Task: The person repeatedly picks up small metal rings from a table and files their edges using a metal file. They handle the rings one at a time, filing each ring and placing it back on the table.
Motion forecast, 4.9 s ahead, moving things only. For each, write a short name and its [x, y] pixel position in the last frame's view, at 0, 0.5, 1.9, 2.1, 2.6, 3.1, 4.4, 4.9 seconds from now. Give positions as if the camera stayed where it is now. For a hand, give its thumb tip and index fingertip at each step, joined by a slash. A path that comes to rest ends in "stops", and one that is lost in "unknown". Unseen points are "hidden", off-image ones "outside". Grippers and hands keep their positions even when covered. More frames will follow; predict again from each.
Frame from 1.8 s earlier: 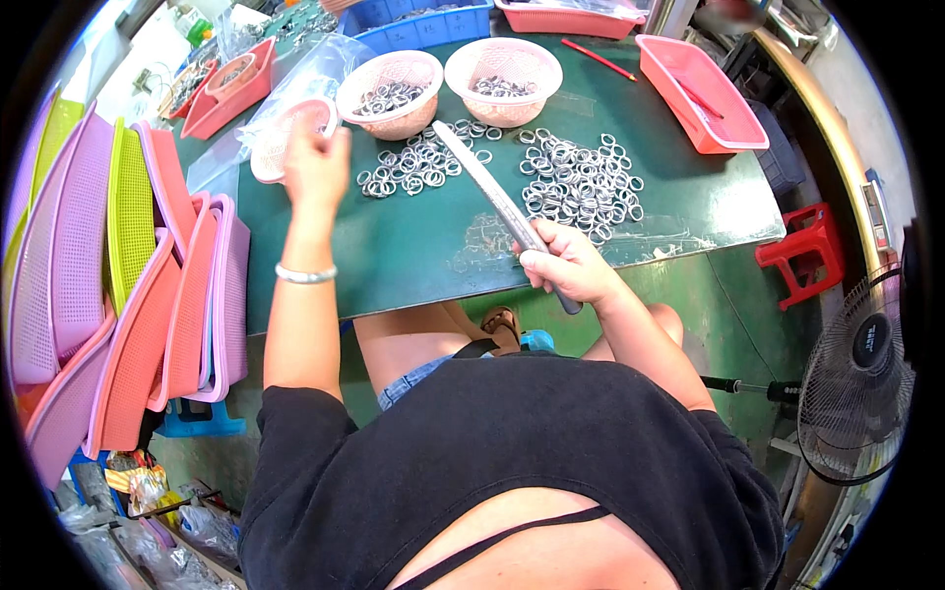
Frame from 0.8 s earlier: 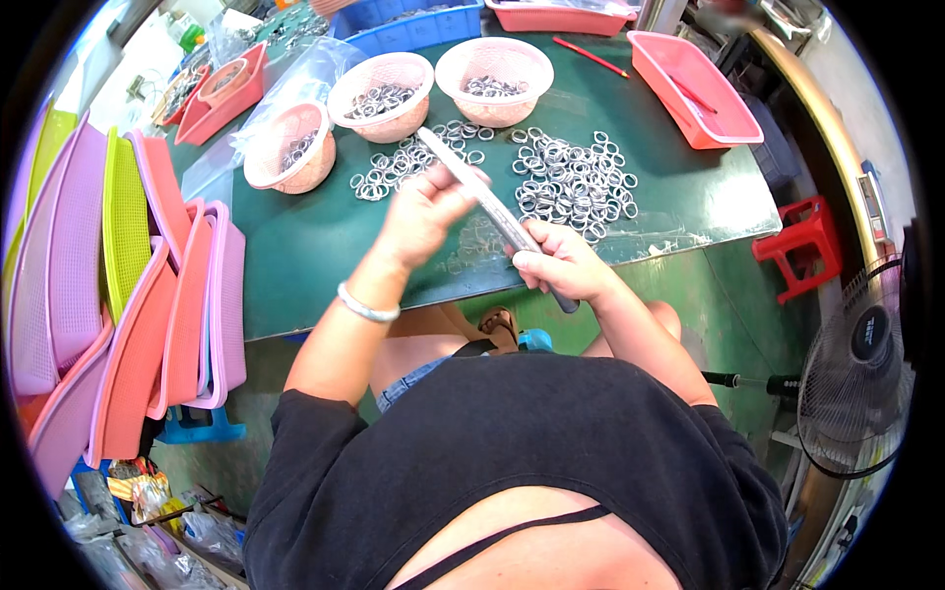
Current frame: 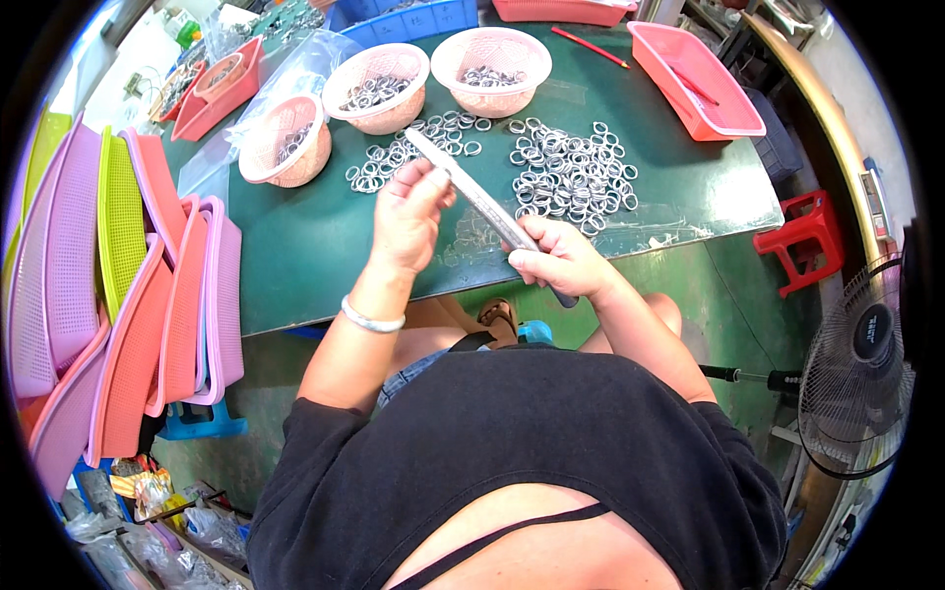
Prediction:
tapered metal rod: [493, 215] [494, 212] [504, 205] [516, 196] [534, 184] [524, 188] [508, 201] [522, 191]
small silver ring: [447, 168] [394, 140] [435, 156] [427, 135] hidden hidden hidden hidden
small silver ring: hidden hidden hidden hidden hidden [461, 118] [421, 78] hidden
left hand: [441, 174]/[444, 162] [405, 156]/[386, 135] [440, 176]/[427, 149] [431, 152]/[425, 133] [472, 119]/[461, 109] [455, 118]/[455, 115] [411, 82]/[423, 82] [441, 160]/[443, 141]
right hand: [513, 259]/[508, 253] [517, 262]/[514, 256] [522, 251]/[517, 248] [530, 241]/[520, 239] [545, 225]/[531, 223] [537, 230]/[526, 228] [525, 244]/[516, 242] [538, 230]/[524, 229]

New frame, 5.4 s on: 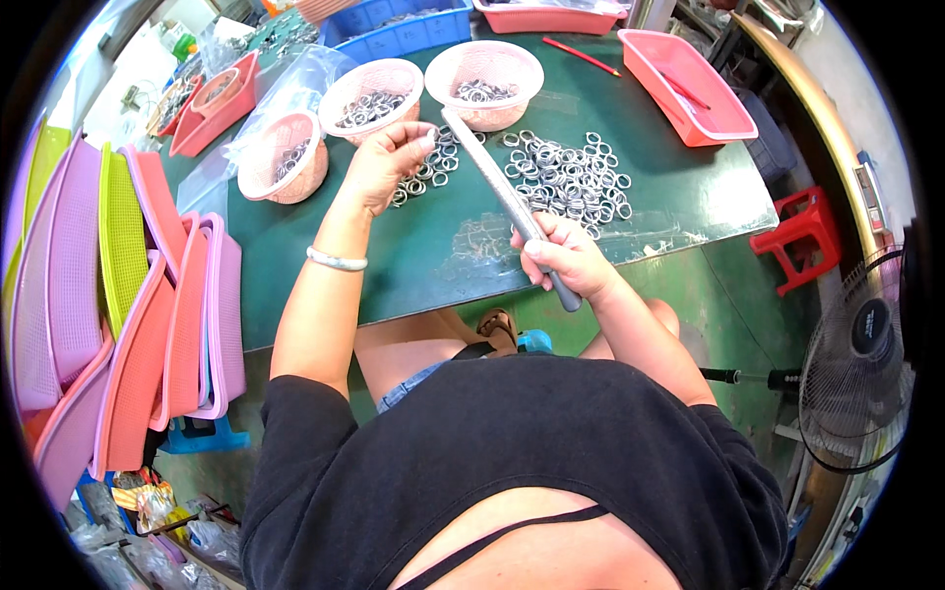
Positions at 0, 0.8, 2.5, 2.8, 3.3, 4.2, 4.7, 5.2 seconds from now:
tapered metal rod: [514, 206] [502, 216] stops
small silver ring: [436, 134] [468, 177] [430, 137] [468, 181] [469, 181] [256, 95] [237, 110] [227, 116]
left hand: [431, 143]/[434, 135] [459, 184]/[473, 167] [425, 136]/[412, 100] [466, 184]/[453, 129] [463, 189]/[469, 170] [261, 93]/[256, 92] [243, 107]/[241, 107] [238, 113]/[231, 113]
right hand: [528, 245]/[518, 244] [519, 256]/[511, 254] [518, 254]/[515, 257] [518, 261]/[512, 260] [515, 260]/[510, 260] [521, 255]/[514, 257] stops

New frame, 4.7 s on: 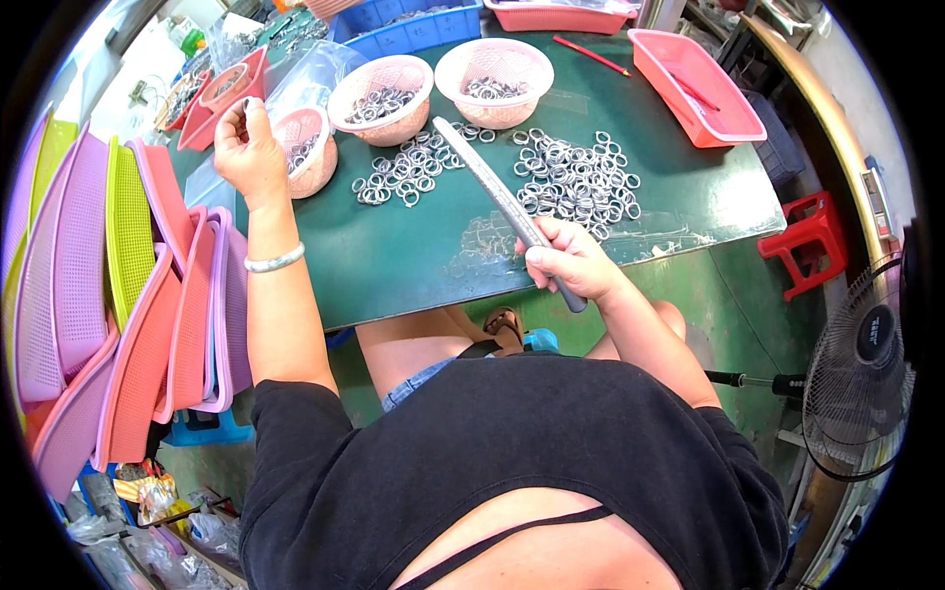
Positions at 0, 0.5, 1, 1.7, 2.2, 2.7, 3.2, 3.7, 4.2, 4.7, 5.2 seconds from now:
tapered metal rod: [512, 211] [513, 212] [511, 212] [499, 224] [501, 222] [501, 223] [501, 223] [501, 223] [506, 218] [505, 218] [497, 224]
small silver ring: hidden hidden [408, 197] [404, 141] [467, 187] [467, 192] [468, 188] [465, 186] [284, 125] hidden hidden
small silver ring: hidden hidden hidden hidden hidden hidden hidden hidden hidden [405, 181] [435, 168]
left hand: [253, 101]/[250, 101] [248, 107]/[241, 107] [413, 204]/[398, 190] [398, 151]/[410, 137] [459, 197]/[471, 178] [465, 199]/[471, 186] [449, 185]/[468, 182] [452, 184]/[469, 184] [293, 123]/[290, 123] [405, 188]/[403, 180] [439, 176]/[426, 130]

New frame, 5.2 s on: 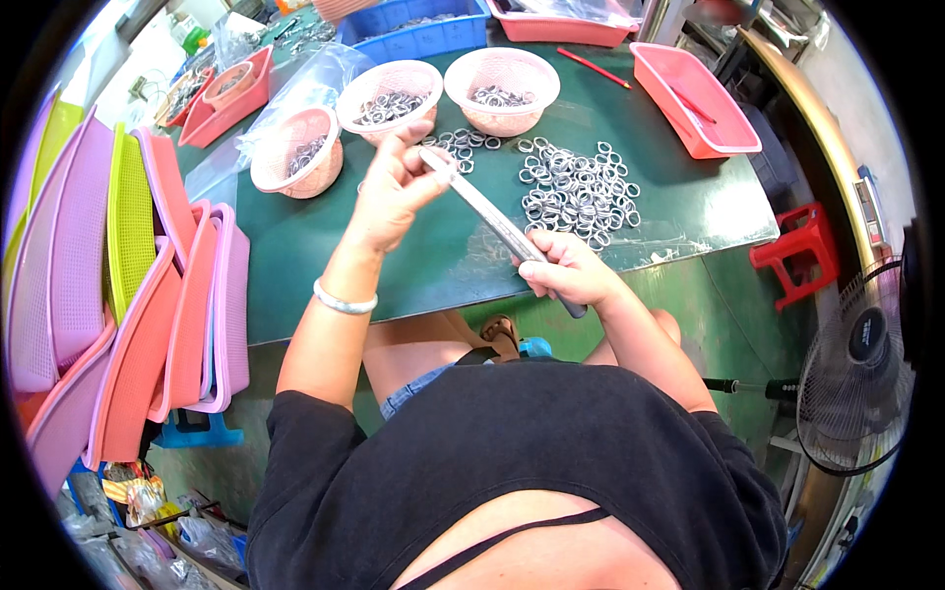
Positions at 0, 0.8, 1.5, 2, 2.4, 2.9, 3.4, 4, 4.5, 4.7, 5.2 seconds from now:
tapered metal rod: [503, 229] [509, 219] [527, 218] [522, 216] [523, 215] [505, 221] [494, 211] [494, 212] [503, 226] [517, 225] [530, 227]
small silver ring: [446, 171] [494, 198] hidden hidden hidden hidden hidden hidden hidden hidden hidden
small silver ring: hidden hidden hidden hidden [452, 144] [439, 152] [466, 182] [471, 186] [385, 96] hidden hidden
left hand: [450, 179]/[438, 134] [498, 200]/[484, 151] [472, 155]/[466, 139] [466, 187]/[463, 176] [442, 150]/[445, 149] [431, 154]/[434, 139] [457, 195]/[471, 171] [463, 197]/[476, 175] [380, 104]/[389, 95] [413, 120]/[408, 101] [456, 152]/[456, 152]
right hand: [524, 270]/[520, 268] [530, 262]/[525, 260] [541, 261]/[532, 260] [539, 261]/[531, 260] [535, 258]/[532, 261] [517, 258]/[522, 263] [510, 250]/[510, 254] [511, 250]/[513, 257] [522, 265]/[519, 266] [531, 266]/[527, 268] [540, 265]/[541, 270]

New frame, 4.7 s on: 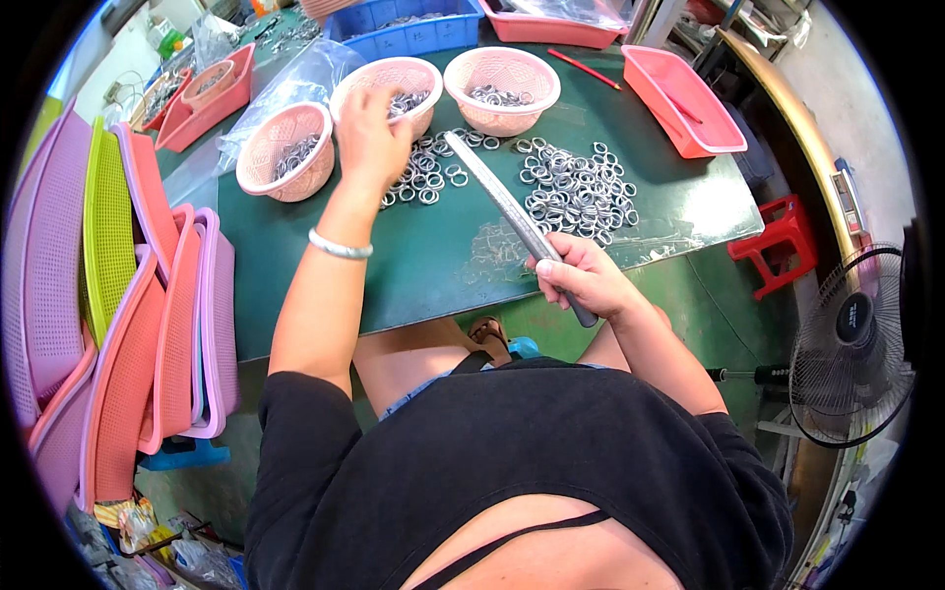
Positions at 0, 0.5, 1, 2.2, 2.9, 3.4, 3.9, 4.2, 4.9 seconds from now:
tapered metal rod: [523, 226] [534, 227] [528, 223] [603, 234] [572, 244] [577, 245] [582, 246] [606, 246] [602, 251]
small silver ring: hidden [458, 146] [510, 200] hidden hidden hidden hidden hidden hidden
small silver ring: hidden hidden hidden [471, 138] [555, 216] [567, 222] [487, 95] hidden hidden
small silver ring: hidden hidden hidden hidden hidden hidden hidden [509, 160] [541, 147]
left hand: [410, 119]/[404, 99] [454, 152]/[453, 152] [506, 208]/[503, 152] [469, 149]/[456, 133] [550, 210]/[554, 200] [561, 230]/[568, 208] [493, 104]/[484, 98] [509, 164]/[505, 152] [536, 146]/[537, 149]
right hand: [539, 267]/[533, 268] [546, 265]/[545, 271] [543, 261]/[543, 267] [610, 272]/[603, 279] [584, 283]/[584, 289] unknown

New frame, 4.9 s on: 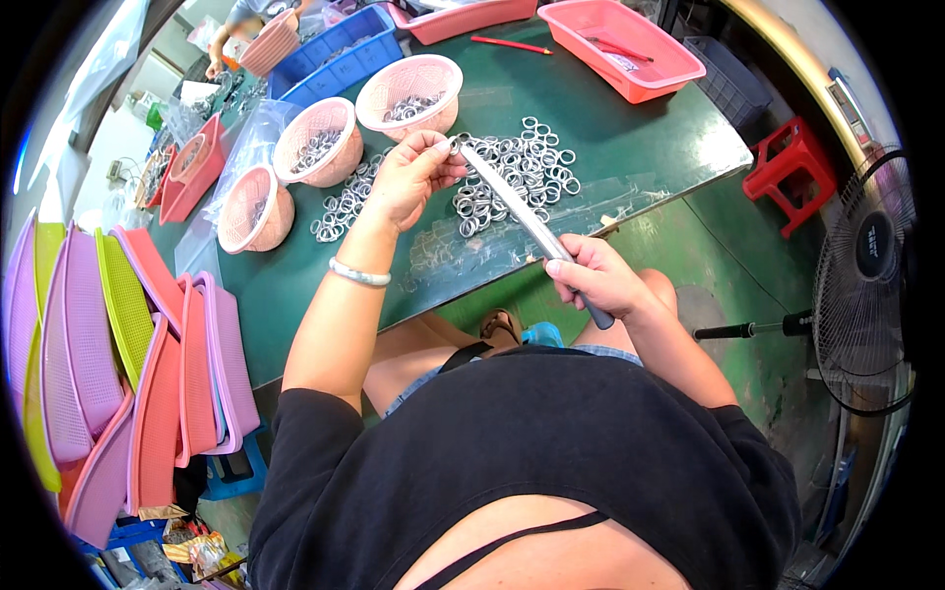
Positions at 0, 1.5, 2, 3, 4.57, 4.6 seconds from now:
tapered metal rod: [537, 232] [519, 233] [551, 227] [518, 207] [563, 238] [563, 238]
small silver ring: [453, 145] [407, 125] hidden hidden hidden hidden
small silver ring: hidden hidden [455, 182] [501, 186] hidden hidden
left hand: [446, 146]/[451, 148] [404, 124]/[410, 125] [451, 185]/[447, 179] [492, 192]/[504, 172] [459, 231]/[449, 216] [460, 230]/[448, 216]
right hand: [550, 264]/[556, 274] [538, 270]/[537, 273] [561, 264]/[559, 267] [536, 250]/[540, 256] [574, 275]/[576, 281] [574, 276]/[577, 282]

